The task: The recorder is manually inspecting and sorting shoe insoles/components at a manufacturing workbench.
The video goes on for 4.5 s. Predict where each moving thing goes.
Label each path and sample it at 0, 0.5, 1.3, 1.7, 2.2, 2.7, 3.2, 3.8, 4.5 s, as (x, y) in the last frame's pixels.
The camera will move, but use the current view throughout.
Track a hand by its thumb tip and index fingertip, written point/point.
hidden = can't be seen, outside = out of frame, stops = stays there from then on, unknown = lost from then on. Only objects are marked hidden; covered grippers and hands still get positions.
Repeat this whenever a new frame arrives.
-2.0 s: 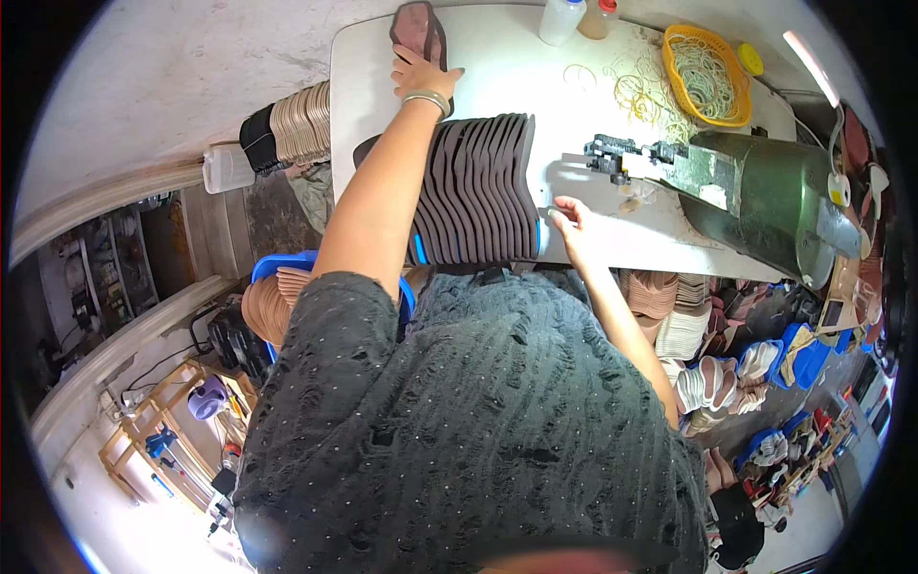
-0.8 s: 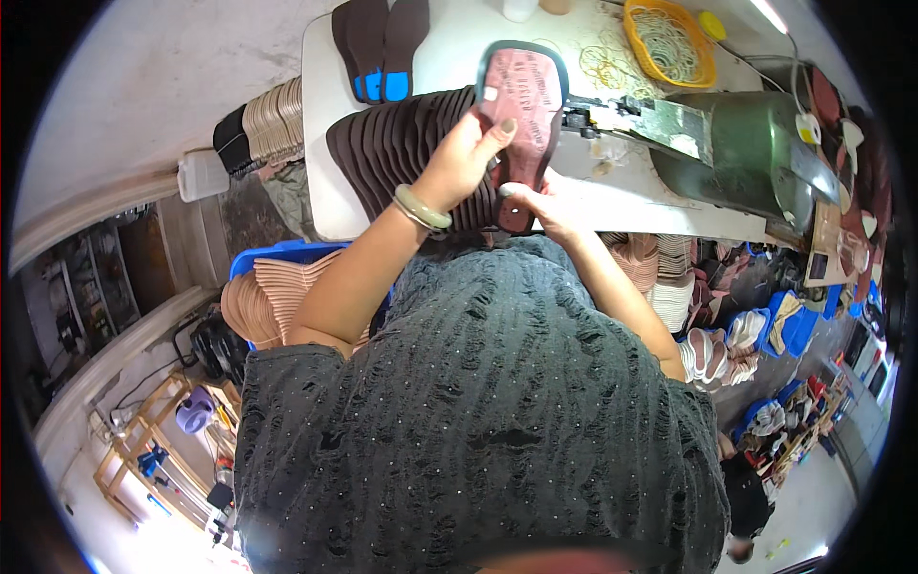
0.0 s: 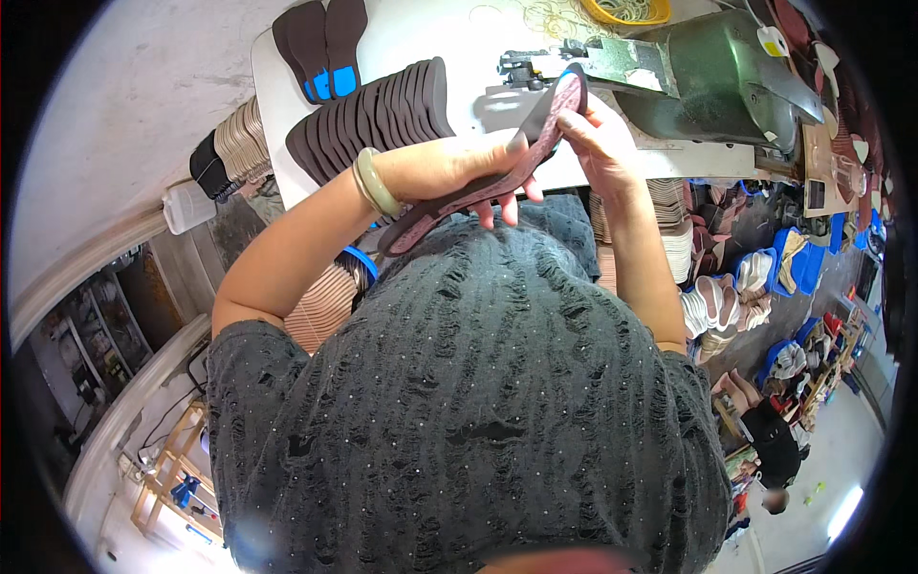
brown insole with pink underside and blue heel patch: (509, 172) (498, 154) (513, 160) (524, 167) (526, 66) (522, 65) (514, 55) (495, 61) (500, 87)
left hand: (524, 148)/(536, 184) (510, 177)/(515, 140) (504, 122)/(502, 149) (527, 129)/(510, 132) (542, 67)/(549, 33) (550, 73)/(558, 60) (546, 52)/(561, 45) (535, 49)/(553, 41) (545, 52)/(552, 38)
right hand: (561, 115)/(546, 100) (509, 148)/(516, 149) (544, 154)/(558, 159) (570, 174)/(554, 171) (553, 114)/(536, 130) (542, 112)/(525, 124) (538, 93)/(524, 102) (545, 71)/(533, 87) (542, 78)/(536, 90)

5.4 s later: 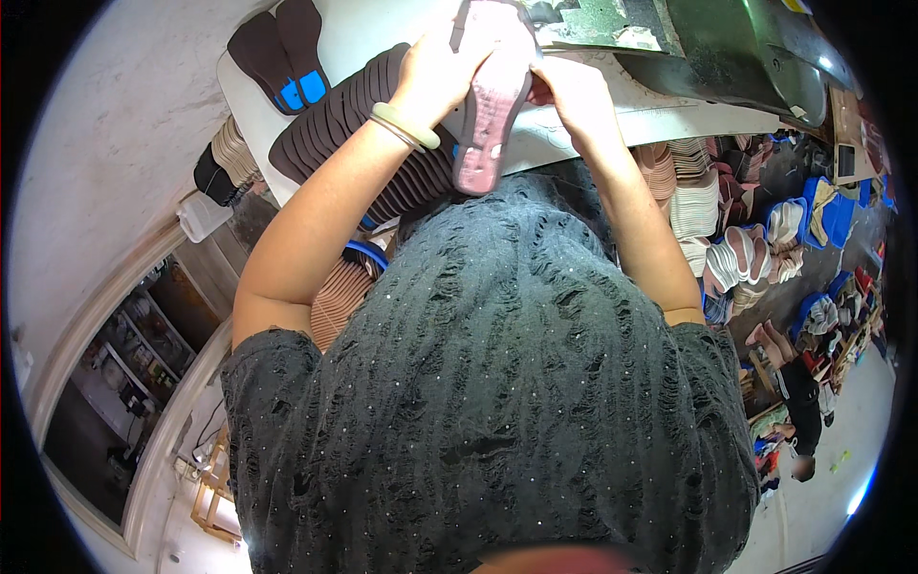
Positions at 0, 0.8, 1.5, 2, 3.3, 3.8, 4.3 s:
brown insole with pink underside and blue heel patch: (493, 93) (476, 89) (464, 119) (431, 128) (284, 46) stops
brown insole with pink underside and blue heel patch: (425, 103) (425, 103) (425, 103) (425, 103) (399, 113) (488, 78) (475, 106)
left hand: (498, 34)/(488, 18) (463, 44)/(448, 22) (463, 122)/(448, 65) (460, 199)/(412, 64) (414, 117)/(382, 78) (402, 79)/(449, 33) (459, 99)/(468, 75)
right hand: (526, 69)/(521, 77) (509, 95)/(503, 99) (503, 151)/(492, 134) (473, 156)/(463, 133) (419, 160)/(414, 119) (466, 138)/(450, 119) (550, 105)/(528, 89)

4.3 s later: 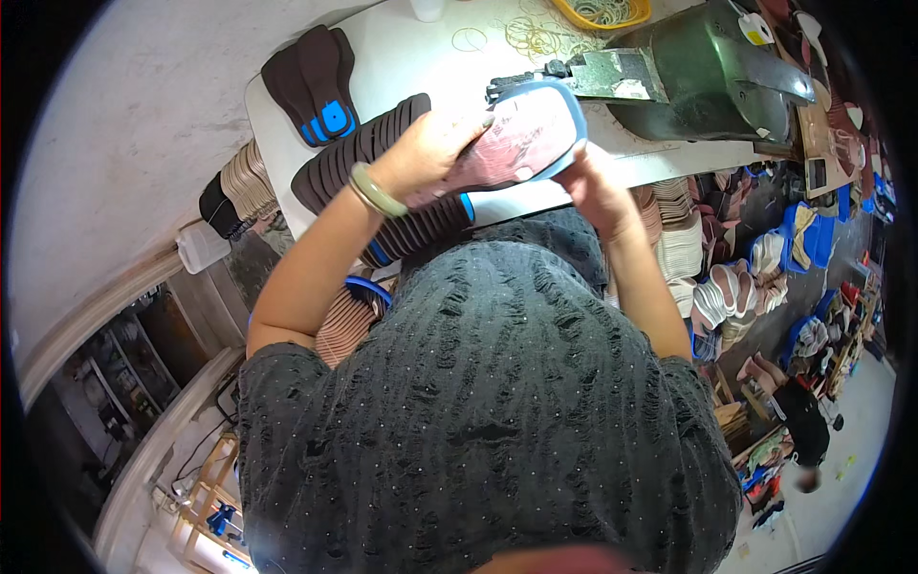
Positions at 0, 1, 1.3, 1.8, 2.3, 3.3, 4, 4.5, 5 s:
brown insole with pink underside and blue heel patch: (495, 151) (492, 141) (506, 139) (514, 93) (517, 89) (485, 88) (491, 113) (511, 129) (524, 118)
left hand: (490, 141)/(495, 122) (514, 119)/(528, 115) (519, 126)/(533, 116) (539, 89)/(532, 60) (534, 96)/(529, 84) (511, 74)/(522, 69) (509, 89)/(503, 66) (524, 92)/(513, 70) (512, 79)/(489, 68)
right hand: (561, 150)/(541, 137) (540, 138)/(535, 124) (573, 136)/(568, 117) (535, 138)/(519, 146) (531, 135)/(514, 138) (533, 94)/(521, 102) (528, 103)/(517, 110) (535, 116)/(527, 128) (538, 125)/(530, 127)

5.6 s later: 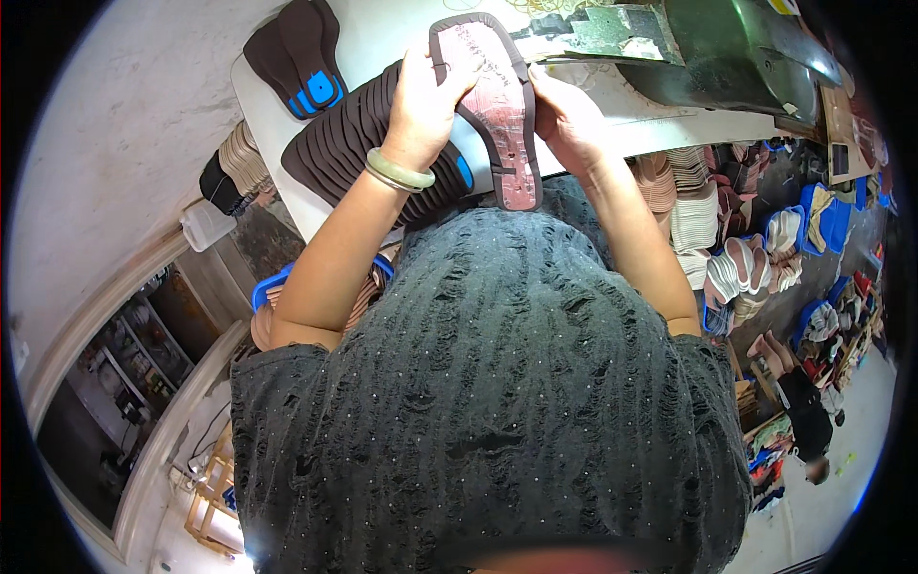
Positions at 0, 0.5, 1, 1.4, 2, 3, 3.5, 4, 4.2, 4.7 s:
brown insole with pink underside and blue heel patch: (499, 109) (471, 117) (295, 64) (292, 60) (286, 66) (287, 55) stops
brown insole with pink underside and blue heel patch: (430, 121) (430, 121) (430, 121) (430, 121) (448, 120) (473, 117) (497, 133) (491, 136) (489, 129) (485, 59)
left hand: (476, 71)/(463, 45) (443, 76)/(427, 66) (251, 23)/(257, 31) (251, 31)/(234, 43) (267, 79)/(239, 72) (478, 93)/(493, 83) (524, 108)/(530, 109) (514, 106)/(518, 110) (512, 103)/(519, 107) (528, 62)/(517, 21)
right hand: (536, 74)/(508, 76) (505, 66)/(480, 76) (441, 151)/(454, 118) (444, 153)/(450, 122) (465, 144)/(466, 118) (561, 100)/(547, 77) (543, 102)/(543, 92) (537, 108)/(534, 96) (558, 99)/(548, 76) (516, 109)/(503, 119)

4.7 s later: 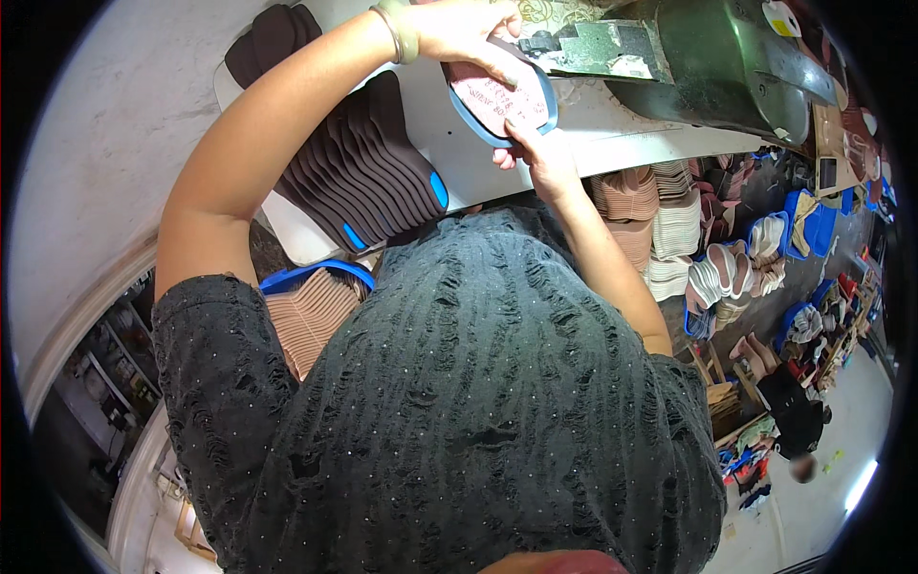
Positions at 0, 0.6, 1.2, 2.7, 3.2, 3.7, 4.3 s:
brown insole with pink underside and blue heel patch: (485, 79) (492, 74) (481, 56) (472, 104) (495, 109) (508, 99) (502, 135)
left hand: (525, 79)/(515, 36) (524, 71)/(525, 50) (503, 46)/(516, 34) (473, 68)/(464, 41) (500, 69)/(475, 38) (485, 53)/(459, 34) (487, 113)/(497, 110)
right hand: (508, 124)/(495, 134) (514, 113)/(497, 121) (504, 86)/(488, 105) (510, 76)/(508, 92) (516, 111)/(507, 115) (522, 106)/(513, 106) (517, 106)/(519, 99)

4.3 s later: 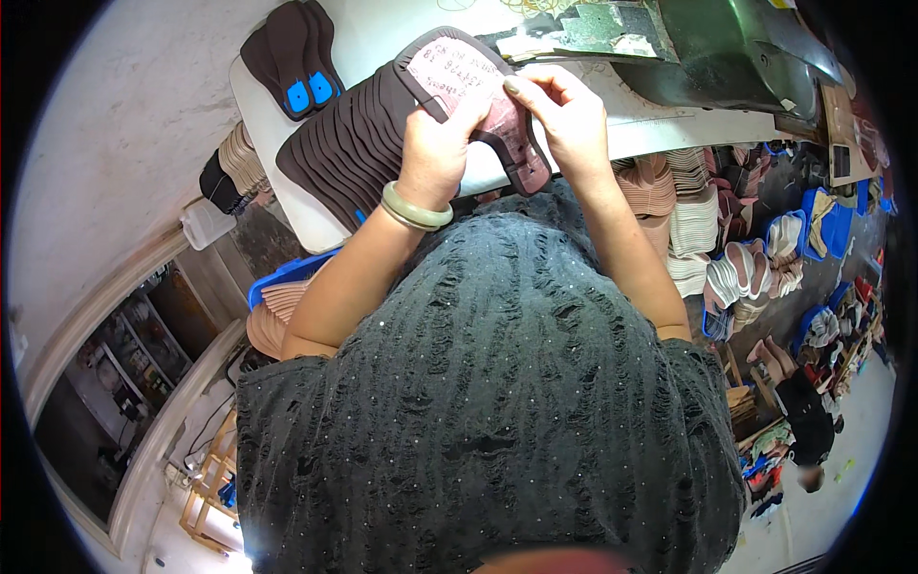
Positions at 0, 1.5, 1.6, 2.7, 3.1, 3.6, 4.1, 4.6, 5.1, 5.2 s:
brown insole with pink underside and blue heel patch: (488, 108) (485, 128) (482, 131) (304, 47) (314, 33) (307, 56) stops
brown insole with pink underside and blue heel patch: (422, 124) (422, 124) (422, 124) (422, 124) (422, 124) (403, 84) (417, 58) (497, 63) (506, 86) (504, 81)
left hand: (482, 95)/(493, 93) (466, 101)/(481, 85) (465, 104)/(481, 89) (367, 67)/(358, 69) (338, 59)/(313, 45) (405, 107)/(405, 76) (452, 116)/(454, 69) (503, 137)/(499, 73) (448, 107)/(487, 102) (452, 114)/(483, 106)
right hand: (515, 88)/(517, 82) (531, 74)/(497, 91) (527, 79)/(498, 87) (494, 111)/(487, 104) (428, 165)/(432, 123) (425, 158)/(423, 105) (439, 165)/(439, 83) (455, 163)/(472, 101) (471, 178)/(471, 138) (474, 167)/(475, 134)

